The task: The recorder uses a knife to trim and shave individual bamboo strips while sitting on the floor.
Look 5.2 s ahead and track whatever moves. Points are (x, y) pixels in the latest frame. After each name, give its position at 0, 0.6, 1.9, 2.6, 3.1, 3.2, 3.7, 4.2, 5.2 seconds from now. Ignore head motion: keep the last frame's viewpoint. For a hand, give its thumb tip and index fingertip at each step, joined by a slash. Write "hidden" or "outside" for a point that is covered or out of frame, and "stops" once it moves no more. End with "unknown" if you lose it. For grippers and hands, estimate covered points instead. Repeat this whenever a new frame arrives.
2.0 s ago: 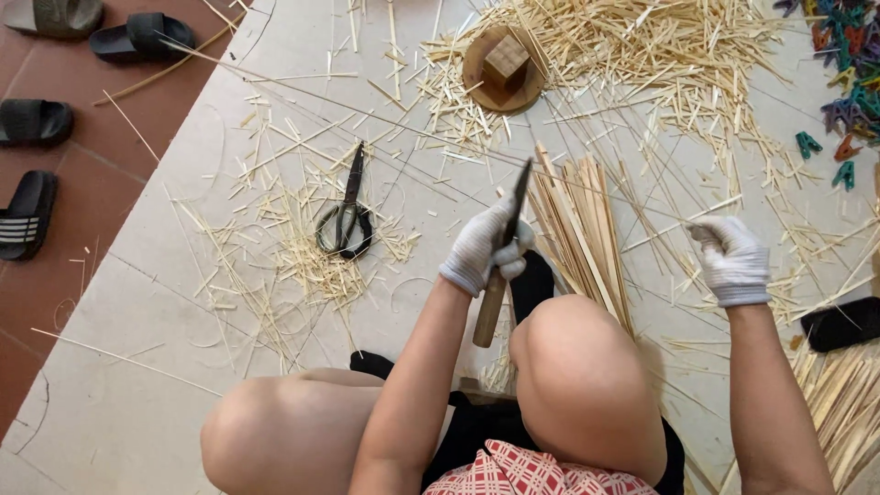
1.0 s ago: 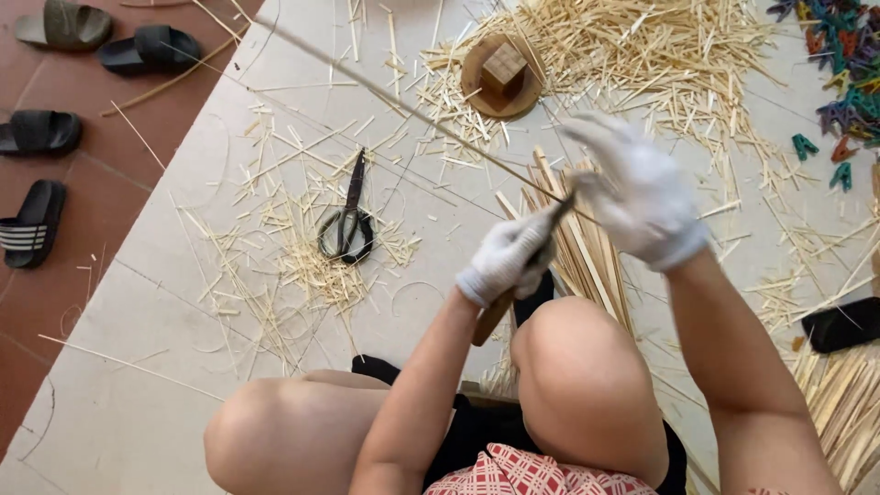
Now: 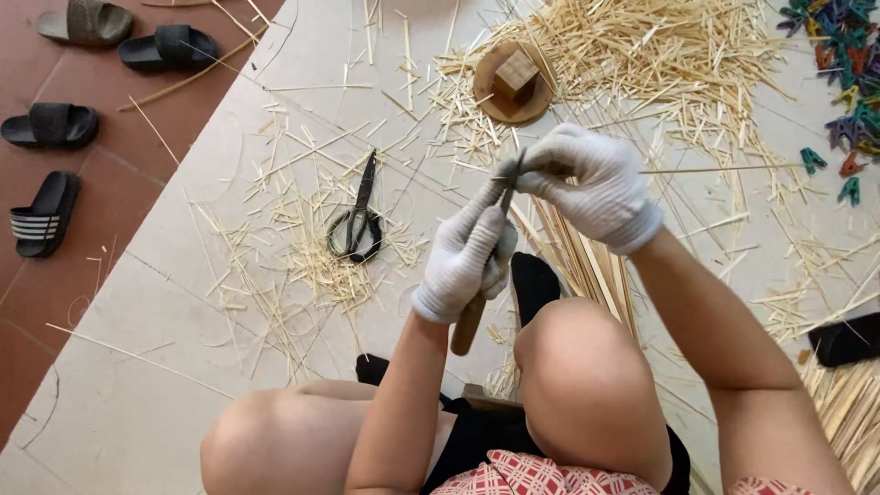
knife with wooden handle: (491, 253) (485, 259) (463, 248) (467, 240) (464, 239) (505, 261) (506, 260) (463, 238) (506, 257)
thin bamboo strip: (674, 170) (658, 150) (649, 207) (581, 184) (530, 161) (493, 154) (496, 146) (460, 128) (432, 121)
left hand: (489, 211)/(506, 168) (474, 198)/(497, 226) (446, 182)/(467, 199) (449, 171)/(470, 183) (455, 170)/(478, 184) (486, 181)/(509, 193) (495, 181)/(515, 191) (452, 170)/(475, 183) (493, 181)/(506, 197)
right hand: (523, 187)/(520, 168) (530, 165)/(525, 160) (543, 174)/(539, 170) (545, 173)/(545, 166) (550, 169)/(549, 165) (548, 171)/(547, 168) (547, 173)/(544, 165) (555, 172)/(551, 167) (554, 175)/(553, 171)

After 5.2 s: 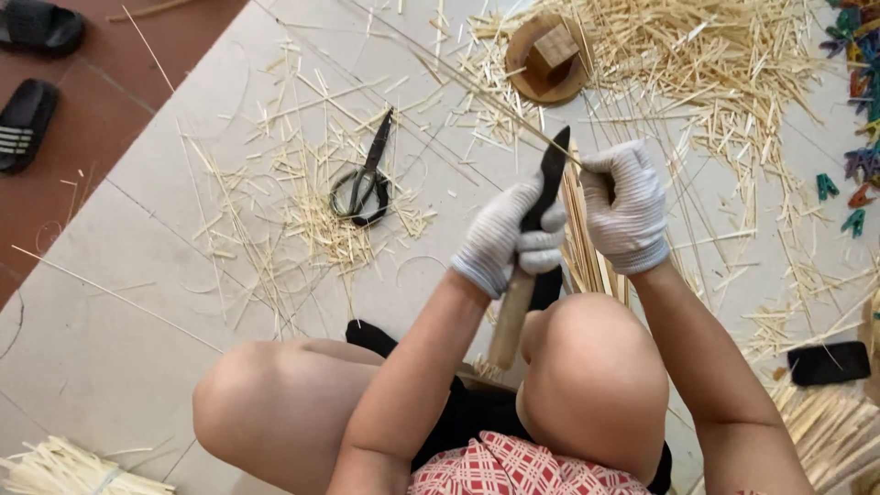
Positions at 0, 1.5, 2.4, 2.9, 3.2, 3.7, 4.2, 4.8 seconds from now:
knife with wooden handle: (532, 247) (506, 240) (501, 228) (474, 218) (526, 231) (493, 218) (415, 189) (528, 228)
thin bamboo strip: (474, 94) (512, 149) (445, 136) (431, 125) (438, 106) (443, 143) (480, 123) (448, 145)
left hand: (530, 167)/(542, 185) (532, 187)/(527, 166) (513, 181)/(522, 170) (485, 173)/(478, 140) (549, 213)/(550, 187) (514, 187)/(516, 168) (422, 132)/(431, 138) (553, 215)/(563, 194)
right hand: (591, 169)/(592, 165) (726, 233)/(731, 220) (607, 195)/(619, 164) (586, 205)/(580, 192) (574, 206)/(567, 195) (593, 237)/(585, 233) (641, 244)/(634, 240) (598, 236)/(583, 244)

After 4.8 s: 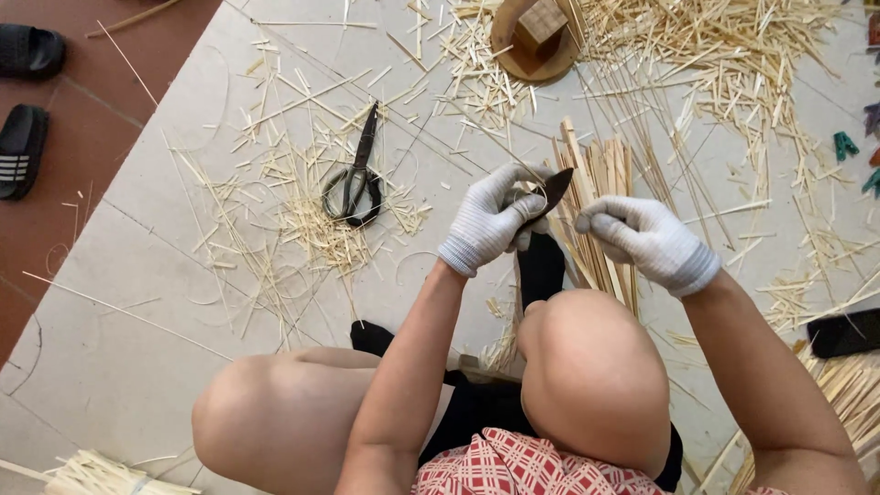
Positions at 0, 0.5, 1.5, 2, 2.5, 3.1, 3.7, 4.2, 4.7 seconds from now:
knife with wooden handle: (520, 217) (400, 188) (457, 212) (455, 212) (461, 211) (464, 206) stops
thin bamboo strip: (433, 139) (471, 159) hidden hidden hidden hidden hidden hidden hidden
bunch of thin bamboo splints: (643, 142) (643, 142) (650, 95) (648, 101) (662, 115) (702, 138) stops
tied bundle of flat bamboo strips: (594, 247) (594, 247) (594, 247) (594, 247) (594, 247) (596, 239) (596, 243) (588, 246) (596, 268)
left hand: (543, 202)/(553, 180) (382, 122)/(393, 121) (444, 157)/(450, 163) (449, 163)/(455, 168) (457, 174)/(462, 170) (462, 167)/(469, 163) stops
right hand: (593, 220)/(579, 229) (660, 247)/(647, 246) (641, 192)/(687, 139) (643, 179)/(672, 144) (625, 148)/(618, 136) (577, 166)/(588, 146) (566, 213)/(608, 167) (568, 262)/(591, 208) (616, 246)/(625, 238)

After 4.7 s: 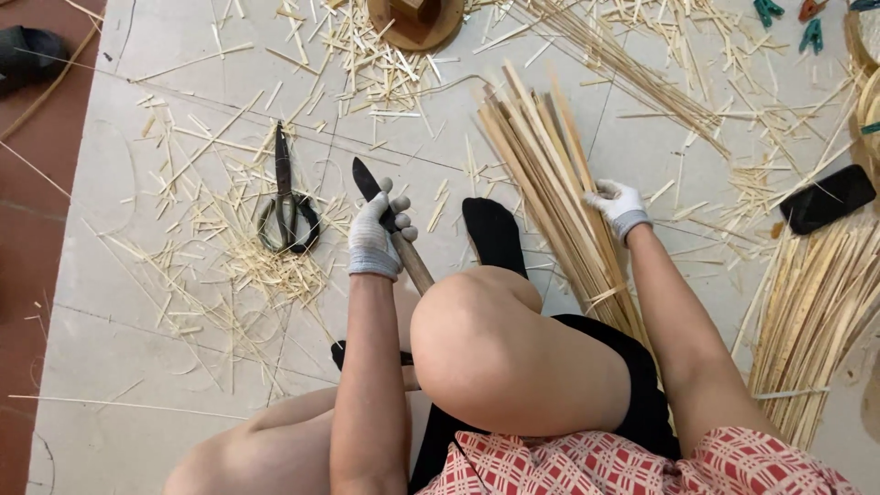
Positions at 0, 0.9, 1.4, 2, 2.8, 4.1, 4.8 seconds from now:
knife with wooden handle: (395, 231) (412, 238) (412, 238) (411, 236) (413, 237) (428, 230) (492, 189)
left hand: (380, 194)/(386, 183) (405, 208)/(409, 200) (405, 206)/(409, 199) (404, 205)/(408, 197) (407, 206)/(410, 197) (428, 195)/(435, 190) (511, 156)/(511, 165)
right hand: (585, 196)/(593, 182) (575, 210)/(576, 202) (559, 210)/(572, 200) (569, 217)/(567, 204) (538, 177)/(540, 175) (536, 178)/(543, 158) (545, 184)/(541, 178)

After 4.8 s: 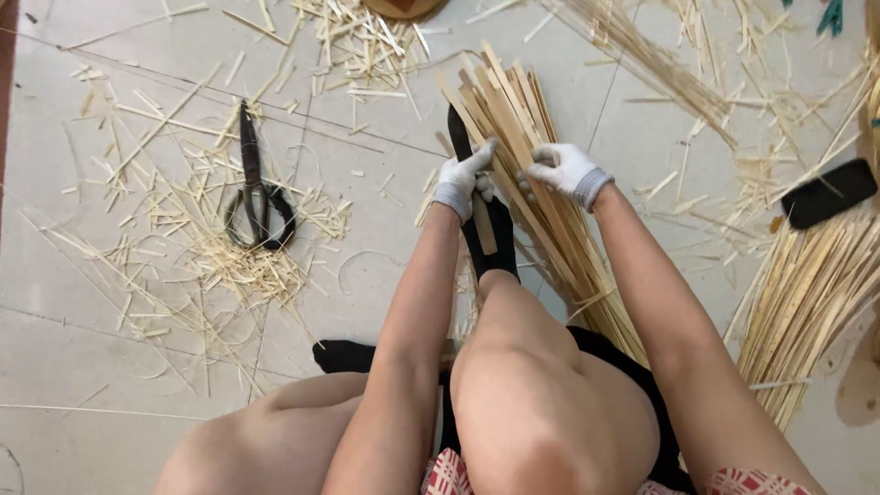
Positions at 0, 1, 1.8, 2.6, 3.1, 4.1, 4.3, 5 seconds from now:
knife with wooden handle: (472, 179) (472, 184) (475, 176) (472, 176) (462, 172) (464, 173) (426, 146) (213, 246)
tied bundle of flat bamboo strips: (558, 220) (558, 213) (560, 213) (553, 210) (558, 208) (558, 215) (554, 214) (566, 241)
wide flat bamboo strip: hidden hidden hidden hidden hidden (535, 215) (511, 198) (316, 157)
left hand: (493, 142)/(492, 150) (490, 144)/(489, 158) (497, 144)/(493, 149) (493, 142)/(487, 148) (486, 147)/(484, 149) (489, 148)/(487, 151) (447, 114)/(442, 124) unknown
right hand: (529, 168)/(524, 160) (530, 162)/(521, 155) (532, 169)/(532, 146) (536, 168)/(530, 151) (515, 194)/(510, 177) (528, 224)/(531, 215) (528, 234)/(526, 225) (523, 208)/(525, 197)

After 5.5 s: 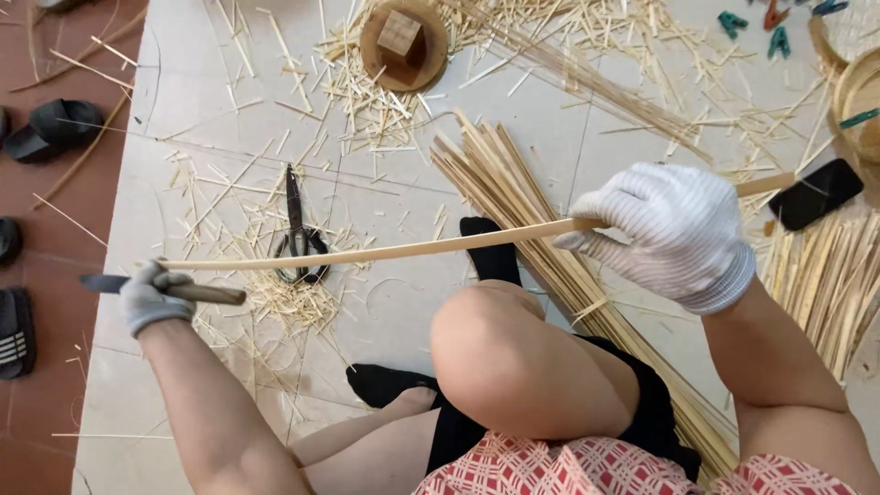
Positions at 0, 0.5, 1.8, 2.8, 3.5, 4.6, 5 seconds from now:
knife with wooden handle: (162, 289) (141, 319) (393, 360) (416, 372) (418, 362) (362, 280) (336, 228)
wide flat bamboo strip: (474, 242) (477, 215) (479, 196) (493, 208) (491, 212) (524, 253) (534, 191)
left hand: (147, 261)/(149, 260) (109, 284)/(126, 280) (377, 363)/(423, 274) (406, 377)/(458, 277) (407, 371)/(464, 292) (334, 220)/(376, 250) (334, 177)/(347, 190)
right hand: (560, 239)/(584, 212) (670, 195)/(681, 168) (454, 251)/(426, 247) (467, 278)/(453, 272) (455, 282)/(444, 275) (457, 199)/(455, 193) (504, 180)/(500, 172)

